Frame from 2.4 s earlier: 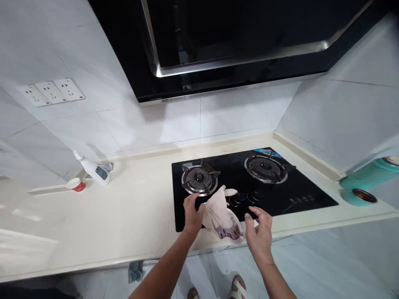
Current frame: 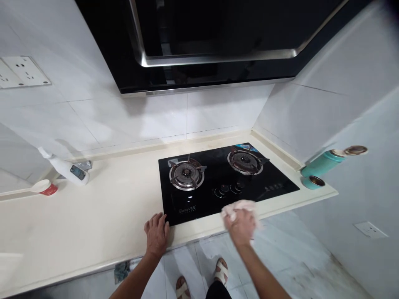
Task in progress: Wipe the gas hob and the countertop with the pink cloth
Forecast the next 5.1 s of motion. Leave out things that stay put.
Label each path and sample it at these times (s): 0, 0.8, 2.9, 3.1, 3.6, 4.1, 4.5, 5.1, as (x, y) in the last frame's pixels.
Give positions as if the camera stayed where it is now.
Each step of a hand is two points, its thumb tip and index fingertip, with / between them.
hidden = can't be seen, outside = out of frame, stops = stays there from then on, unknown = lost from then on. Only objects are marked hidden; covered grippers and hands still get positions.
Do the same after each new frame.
pink cloth: (239, 213) (169, 234) (52, 237) (73, 223) (156, 214) (84, 234) (133, 248) (121, 259)
left hand: (166, 224)/(166, 216) (181, 248)/(182, 234) (49, 233)/(51, 230) (78, 218)/(79, 217) (161, 221)/(159, 220) (84, 232)/(76, 224) (147, 251)/(148, 241) (110, 287)/(108, 261)
right hand: (228, 215)/(233, 212) (200, 214)/(199, 204) unknown

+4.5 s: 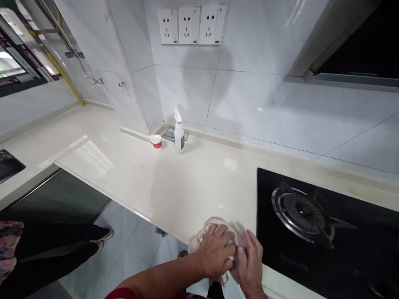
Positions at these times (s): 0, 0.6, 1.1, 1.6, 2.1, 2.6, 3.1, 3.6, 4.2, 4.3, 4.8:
pink cloth: (217, 241) (205, 242) (182, 248) (199, 226) (204, 228) (203, 229) (165, 199) (183, 224) outside outside (270, 232)
left hand: (235, 260)/(237, 249) (190, 257)/(195, 235) (155, 222)/(158, 216) (188, 229)/(186, 217) (160, 196)/(164, 197) (170, 224)/(170, 216) (131, 258)/(134, 255) (153, 234)/(154, 231) (190, 220)/(188, 219) (193, 219)/(191, 218) (186, 221)/(182, 219)
right hand: (240, 251)/(242, 233) (199, 252)/(198, 230) (190, 224)/(188, 217) (205, 213)/(209, 206) (244, 215)/(241, 214) (205, 245)/(213, 227) (159, 193)/(158, 184) (177, 245)/(173, 225) outside outside (243, 222)/(256, 217)

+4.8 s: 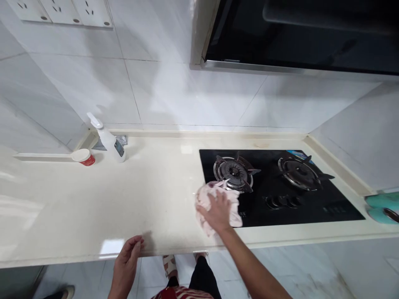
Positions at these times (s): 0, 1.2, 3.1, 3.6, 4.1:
pink cloth: (218, 205) (273, 223) (324, 209) (335, 181) (339, 178)
left hand: (141, 242)/(141, 240) (267, 227)/(256, 228) (278, 223)/(270, 222) unknown
right hand: (198, 207)/(207, 197) (266, 223)/(263, 216) (331, 207)/(332, 203) (341, 175)/(333, 169) (342, 172)/(340, 169)

